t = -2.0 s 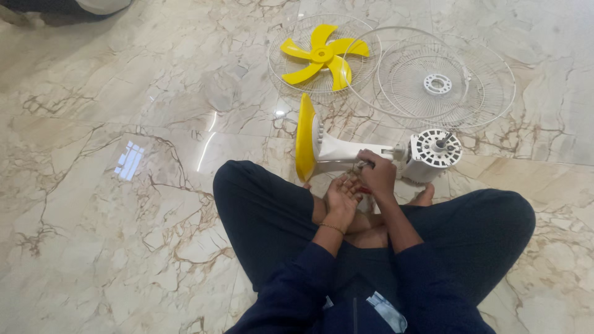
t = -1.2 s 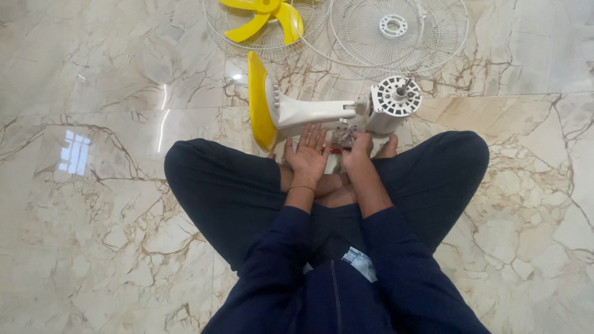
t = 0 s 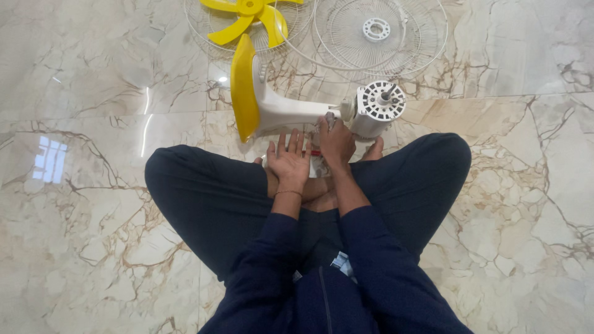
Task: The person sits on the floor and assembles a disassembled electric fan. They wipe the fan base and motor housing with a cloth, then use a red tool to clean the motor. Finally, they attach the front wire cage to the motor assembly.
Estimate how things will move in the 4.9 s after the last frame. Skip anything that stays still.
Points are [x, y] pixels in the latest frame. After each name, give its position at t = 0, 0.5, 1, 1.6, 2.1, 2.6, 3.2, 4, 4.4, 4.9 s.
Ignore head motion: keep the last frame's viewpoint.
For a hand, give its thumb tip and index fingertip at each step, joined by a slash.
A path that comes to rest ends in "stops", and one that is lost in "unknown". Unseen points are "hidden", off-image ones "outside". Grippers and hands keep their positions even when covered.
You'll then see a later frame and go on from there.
white fan body with yellow base: [299, 111] [297, 111] [296, 108] [297, 99] [299, 105] [293, 121] [292, 123] [304, 140] [294, 126] [294, 130]
crumpled grey-purple cloth: [329, 120] [328, 119] [331, 117] [334, 109] [329, 110] [316, 112] [263, 122] [275, 127] [266, 140] [264, 140]
left hand: [271, 141]/[284, 130] [270, 139]/[283, 128] [268, 133]/[282, 121] [268, 127]/[282, 116] [228, 96]/[216, 87] [235, 104]/[237, 116] [231, 96]/[243, 98] [244, 110]/[245, 101] [250, 92]/[245, 94] [234, 87]/[255, 95]
right hand: [321, 119]/[332, 127] [318, 118]/[329, 126] [322, 116]/[329, 124] [327, 108]/[336, 98] [325, 109]/[329, 104] [313, 96]/[319, 96] [250, 144]/[247, 124] [277, 149]/[264, 132] [271, 143]/[270, 126] [268, 146]/[268, 120]

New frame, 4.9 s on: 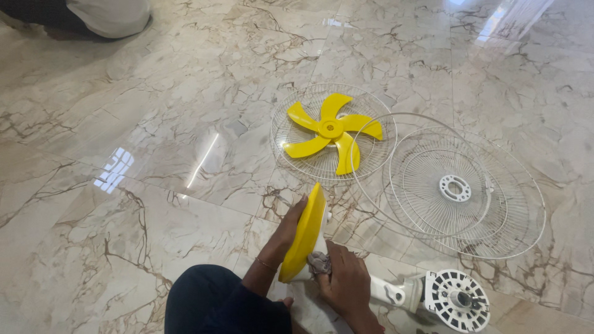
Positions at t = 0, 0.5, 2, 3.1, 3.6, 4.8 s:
white fan body with yellow base: [362, 285] [363, 286] [361, 281] [363, 281] [362, 281] [356, 256]
crumpled grey-purple cloth: [319, 263] [320, 263] [320, 263] [318, 263] [318, 263] [331, 256]
left hand: [305, 198]/[323, 208] [304, 200]/[321, 211] [303, 197]/[314, 214] [302, 196]/[313, 214] [303, 196]/[313, 213] [297, 201]/[311, 188]
right hand: [321, 271]/[329, 242] [323, 272]/[330, 242] [321, 268]/[329, 240] [321, 269]/[329, 241] [321, 269]/[329, 241] [327, 261]/[337, 230]

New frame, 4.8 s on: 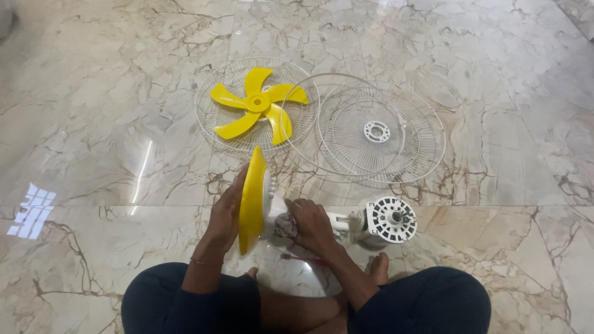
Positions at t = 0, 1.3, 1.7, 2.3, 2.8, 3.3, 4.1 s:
white fan body with yellow base: [306, 219] [276, 213] [273, 211] [270, 207] [266, 208] [265, 209] [263, 213]
crumpled grey-purple cloth: [286, 225] [385, 191] [369, 215] [376, 192] [336, 196] [337, 194] [341, 188]
left hand: [237, 183]/[250, 167] [221, 184]/[217, 173] [324, 229]/[325, 203] [325, 232]/[324, 203] [322, 235]/[323, 206] [324, 230]/[323, 205] [326, 212]/[328, 206]
right hand: [284, 231]/[286, 200] [377, 205]/[386, 173] [366, 225]/[357, 210] [369, 196]/[370, 189] [332, 207]/[330, 200] [335, 205]/[331, 195] [337, 195]/[333, 188]

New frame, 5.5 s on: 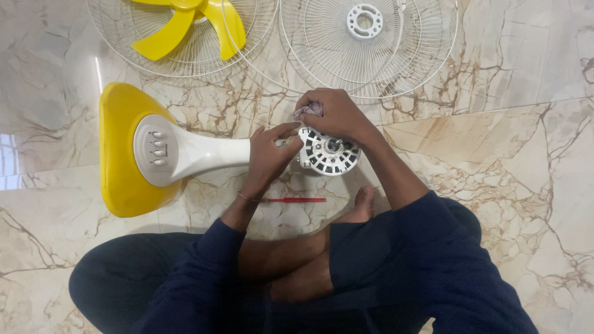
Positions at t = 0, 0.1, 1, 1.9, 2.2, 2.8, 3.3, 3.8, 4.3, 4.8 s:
white fan body with yellow base: [218, 153] [218, 154] [219, 157] [223, 167] [217, 161] [207, 153] [204, 156] [200, 154] [195, 151] [194, 150]
crumpled grey-purple cloth: [309, 111] [309, 112] [311, 116] [340, 110] [367, 144] [351, 119] [344, 129] [341, 134] [340, 121] [340, 121]
left hand: [299, 142]/[298, 126] [298, 143]/[299, 126] [293, 142]/[299, 130] [309, 179]/[291, 139] [302, 178]/[287, 135] [286, 176]/[271, 130] [295, 166]/[273, 121] [285, 160]/[275, 125] [273, 152]/[267, 116] [283, 151]/[262, 115]
right hand: [302, 118]/[301, 110] [303, 119]/[302, 111] [304, 126]/[298, 115] [331, 120]/[330, 110] [353, 130]/[361, 127] [345, 110]/[338, 102] [333, 114]/[330, 123] [334, 123]/[331, 121] [325, 112]/[324, 106] [334, 108]/[333, 106]

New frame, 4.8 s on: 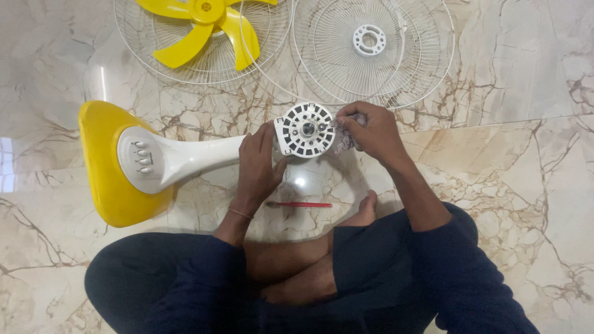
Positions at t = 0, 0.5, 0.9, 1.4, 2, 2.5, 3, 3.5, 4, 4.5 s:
crumpled grey-purple cloth: [346, 133] [342, 139] [347, 124] [344, 127] [335, 137] [334, 130] [325, 144] [326, 147] [346, 124] [347, 126]
left hand: [289, 160]/[272, 124] [287, 160]/[268, 124] [285, 162]/[267, 123] [287, 164]/[268, 122] [287, 164]/[267, 123] [287, 164]/[266, 123] [287, 165]/[267, 123] [288, 164]/[262, 117] [281, 152]/[273, 128] [281, 151]/[274, 131]
right hand: [341, 120]/[340, 119] [334, 136]/[336, 129] [340, 117]/[341, 114] [332, 123]/[336, 119] [322, 137]/[323, 132] [321, 132]/[324, 129] [312, 142]/[315, 138] [313, 151]/[313, 146] [337, 123]/[331, 113] [340, 121]/[332, 119]

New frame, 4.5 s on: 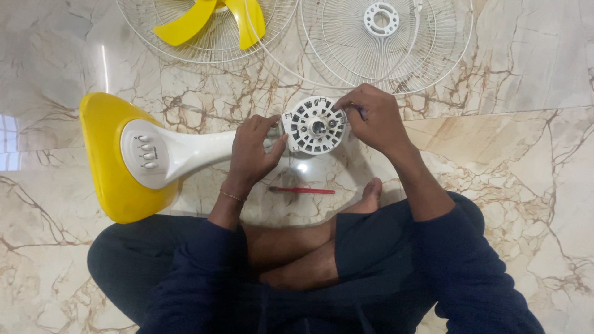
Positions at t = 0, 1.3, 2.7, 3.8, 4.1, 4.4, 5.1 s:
crumpled grey-purple cloth: [356, 114] [354, 160] stops
red toothbrush: [303, 190] [293, 194] [372, 84] [339, 80] [330, 83] [323, 80] [322, 83]
left hand: [284, 138]/[278, 117] [284, 143]/[270, 106] [290, 141]/[274, 100] stops
right hand: [349, 108]/[340, 105] [305, 200]/[303, 192] [353, 91]/[357, 83] [334, 95]/[339, 91] [329, 93]/[338, 96] [327, 94]/[335, 92] [330, 97]/[341, 91]

